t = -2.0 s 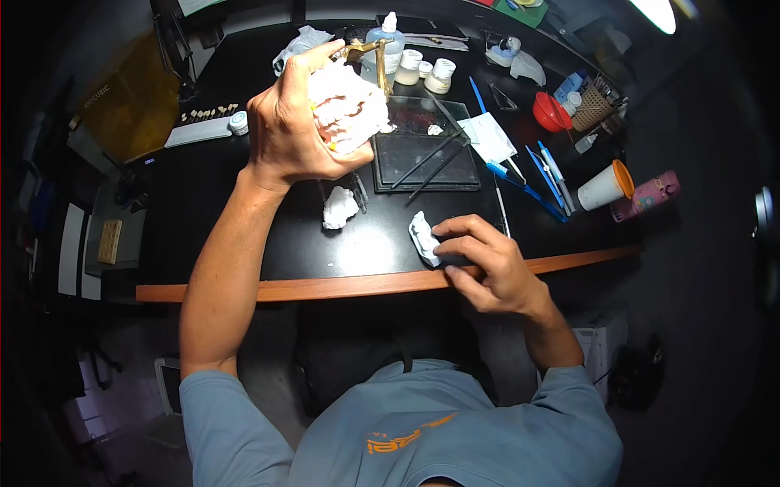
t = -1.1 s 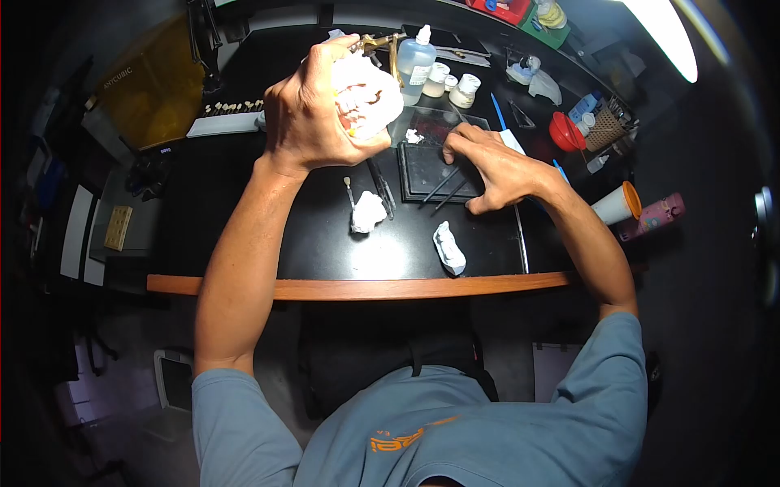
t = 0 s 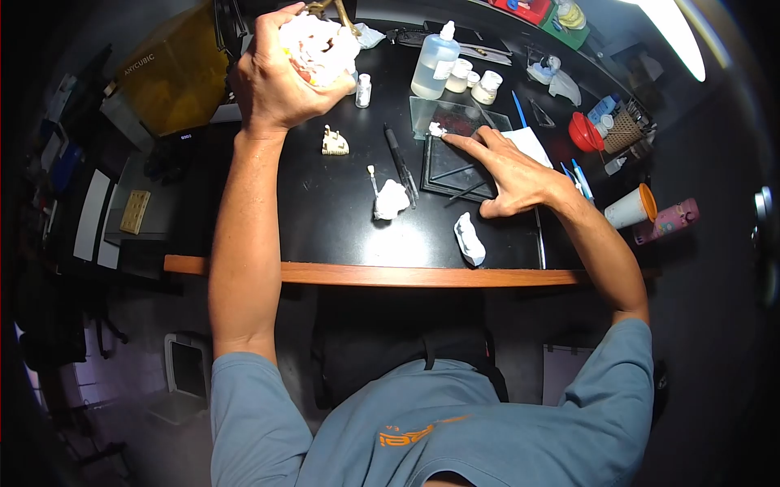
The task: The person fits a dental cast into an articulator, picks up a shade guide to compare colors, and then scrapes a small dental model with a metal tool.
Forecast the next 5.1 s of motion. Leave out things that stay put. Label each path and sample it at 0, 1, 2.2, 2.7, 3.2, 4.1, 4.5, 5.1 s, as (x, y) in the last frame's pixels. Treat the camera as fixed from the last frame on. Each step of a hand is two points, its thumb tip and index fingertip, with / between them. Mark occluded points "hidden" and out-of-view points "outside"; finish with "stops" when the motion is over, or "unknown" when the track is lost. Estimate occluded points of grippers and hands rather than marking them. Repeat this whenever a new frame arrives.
brass articulator with plaster dental casts: (321, 44) (310, 44) (299, 43) (305, 45) (299, 43) (298, 42) (300, 43) (332, 57)
flat black case: (461, 170) (428, 118) (357, 103) (360, 108) (367, 103) (376, 95) stops
thin black brush: (452, 173) (422, 113) (355, 106) hidden hidden hidden hidden hidden
thin black brush: (464, 192) (437, 133) hidden hidden hidden hidden hidden hidden
left hand: (343, 61)/(308, 7) (336, 57)/(297, 6) (331, 52)/outside (331, 53)/(282, 2) (326, 56)/(277, 7) (331, 53)/(275, 4) (328, 54)/(275, 6) (352, 59)/(319, 7)
right hand: (491, 209)/(452, 137) (460, 150)/(421, 85) (373, 122)/(351, 77) (356, 119)/(334, 73) (367, 107)/(338, 70) (372, 90)/(351, 90) (381, 100)/(366, 94) (375, 164)/(373, 154)

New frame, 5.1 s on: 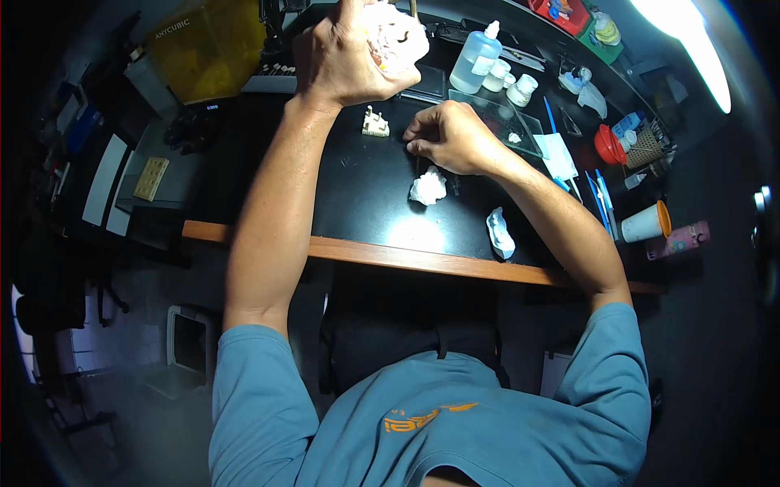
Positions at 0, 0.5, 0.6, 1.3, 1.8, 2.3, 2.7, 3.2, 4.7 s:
brass articulator with plaster dental casts: (394, 37) (391, 32) (390, 32) (380, 29) (397, 37) (405, 76) (379, 155) (383, 167) (379, 172)
tooth shade tab on metal stem: (416, 158) (447, 112) (469, 106) hidden hidden (534, 112) (547, 152) hidden (538, 146)
small cream dental model: (375, 123) (375, 123) (375, 123) (373, 123) (491, 110) stops
left hand: (412, 43)/outside (405, 55)/outside (402, 57)/outside (394, 46)/outside (403, 55)/outside (405, 99)/(413, 30) (392, 183)/(404, 122) (422, 216)/(401, 139) (272, 80)/(246, 92)
right hand: (414, 149)/(413, 140) (450, 107)/(439, 102) (477, 103)/(462, 96) (373, 136)/(390, 119) (484, 119)/(499, 109) (517, 111)/(523, 122) (516, 141)/(528, 154) (511, 147)/(517, 156) (520, 143)/(513, 145)

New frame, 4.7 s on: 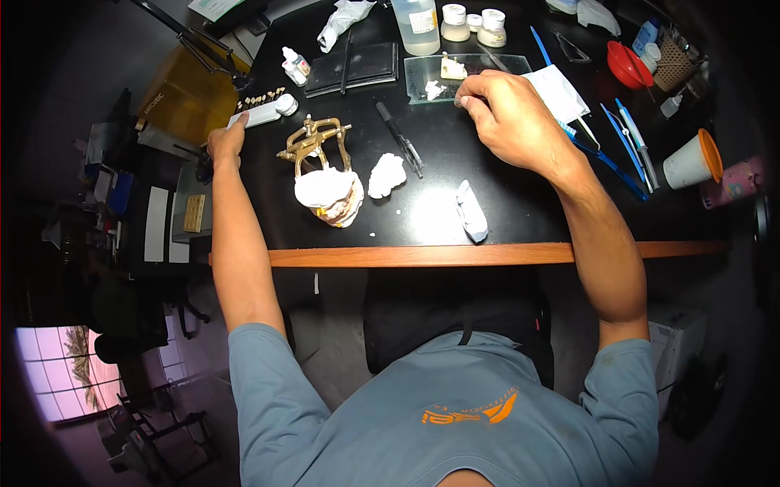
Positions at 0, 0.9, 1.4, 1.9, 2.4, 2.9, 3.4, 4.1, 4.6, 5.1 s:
tooth shade tab on metal stem: (461, 101) (296, 89) (265, 92) (263, 89) (263, 85) (265, 79) (267, 83) hidden hidden hidden
left hand: (249, 113)/(235, 128) (217, 108)/(210, 106) (220, 106)/(213, 103) (221, 105)/(213, 101) (222, 105)/(213, 101) (223, 105)/(215, 103) (228, 104)/(221, 101) (236, 118)/(226, 126) (235, 143)/(208, 156) (238, 191)/(215, 182)
right hand: (469, 98)/(468, 101) (308, 82)/(303, 71) (268, 85)/(253, 62) (267, 83)/(252, 60) (265, 81)/(252, 62) (267, 72)/(258, 68) (273, 82)/(262, 71) (555, 175)/(545, 157) (623, 197)/(619, 192) (630, 196)/(633, 207)

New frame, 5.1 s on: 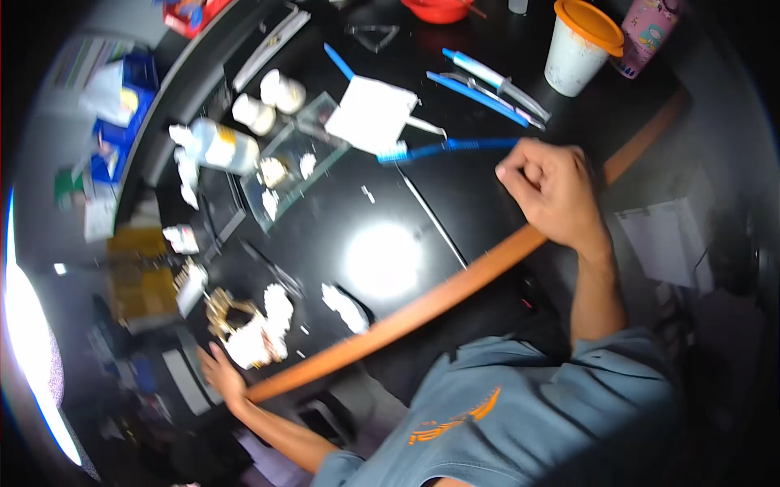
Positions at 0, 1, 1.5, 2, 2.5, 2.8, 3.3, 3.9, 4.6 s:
metal scalpel: (314, 131) (314, 131) (306, 128) (344, 148) (390, 331) (378, 301) (388, 306) (396, 326) (399, 328)
left hand: (215, 347)/(199, 346) (217, 348)/(201, 349) (214, 354)/(202, 354) (351, 362)/(287, 338) (369, 326)/(310, 299) (368, 328)/(308, 306) (369, 332)/(304, 309) (375, 346)/(317, 305) (365, 344)/(316, 308)
right hand: (506, 169)/(518, 178) (384, 168)/(392, 157) (313, 130)/(307, 106) (300, 133)/(305, 138) (395, 371)/(360, 304) (378, 300)/(345, 285) (352, 316)/(342, 307) (362, 338)/(364, 336) (362, 341)/(366, 340)

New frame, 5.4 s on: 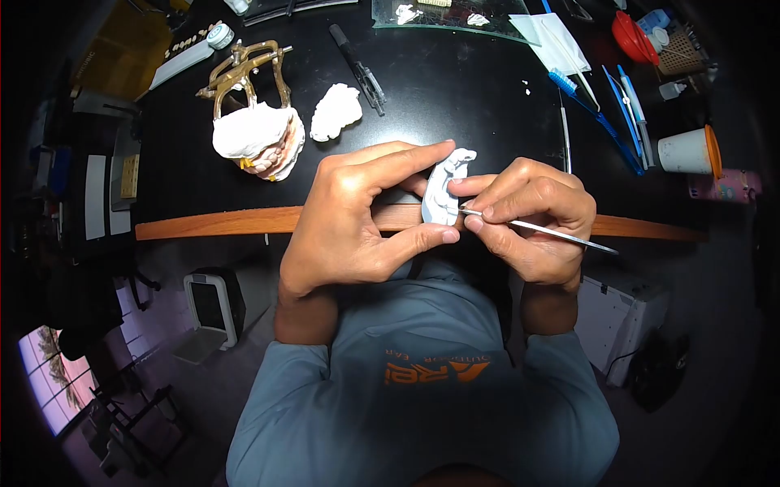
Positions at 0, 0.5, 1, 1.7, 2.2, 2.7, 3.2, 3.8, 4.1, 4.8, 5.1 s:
brass articulator with plaster dental casts: (256, 123) (256, 123) (256, 123) (256, 123) (256, 123) (256, 123) (256, 123) (256, 123) (252, 121) (243, 97) (243, 97)
pale blue putty dental impression: (445, 187) (444, 188) (448, 187) (433, 186) (431, 187) (436, 182) (439, 167) (434, 158) stops
metal scalpel: (536, 229) (534, 229) (539, 231) (537, 244) (536, 246) (527, 241) (534, 217) stops
left hand: (445, 245)/(452, 146) (447, 246)/(454, 148) (450, 243)/(446, 151) (452, 225)/(422, 153) (451, 225)/(420, 152) (455, 219)/(434, 149) (459, 208)/(432, 129) (280, 145)/(196, 110) (277, 134)/(214, 93) (175, 18)/(189, 51) outside/(195, 39)
right hand: (470, 219)/(487, 217) (473, 221)/(487, 222) (477, 223)/(498, 227) (474, 227)/(492, 231) (472, 225)/(488, 234) (472, 223)/(489, 230) (475, 196)/(486, 188) (476, 179)/(482, 176) stops

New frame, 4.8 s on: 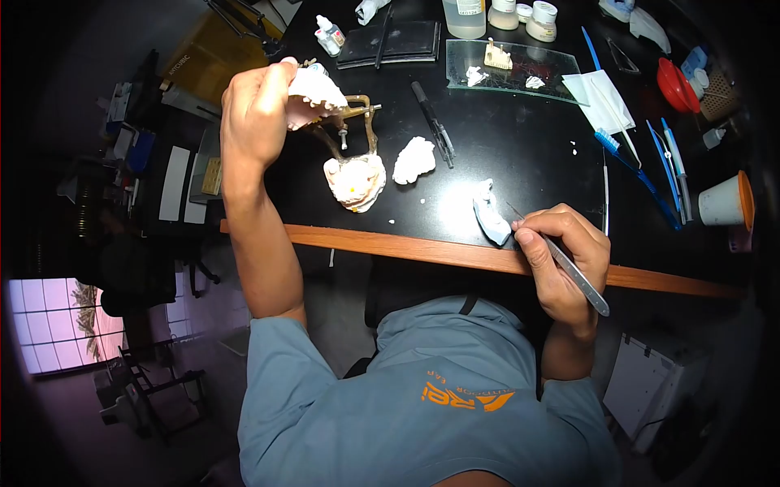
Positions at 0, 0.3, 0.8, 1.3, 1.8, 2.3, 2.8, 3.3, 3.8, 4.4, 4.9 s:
metal scalpel: (559, 259) (561, 261) (559, 261) (555, 260) (561, 257) (425, 244) (417, 240) (416, 240) (416, 240) (431, 247) (556, 234)
left hand: (287, 62)/(297, 89) (295, 46)/(300, 79) (301, 29)/(317, 46) (278, 54)/(312, 70) (239, 149)/(250, 132) (369, 198)/(360, 179) (368, 196)/(365, 179) (370, 195)/(367, 174) (374, 195)/(372, 178) (366, 185)/(369, 173) (338, 183)/(339, 171)
right hand: (518, 230)/(523, 230) (517, 229)/(522, 229) (516, 231)/(521, 231) (515, 231)/(520, 228) (555, 242)/(543, 224) (403, 229)/(405, 219) (400, 228)/(403, 217) (399, 227)/(402, 219) (397, 226)/(398, 216) (413, 237)/(419, 226) (542, 224)/(556, 212)

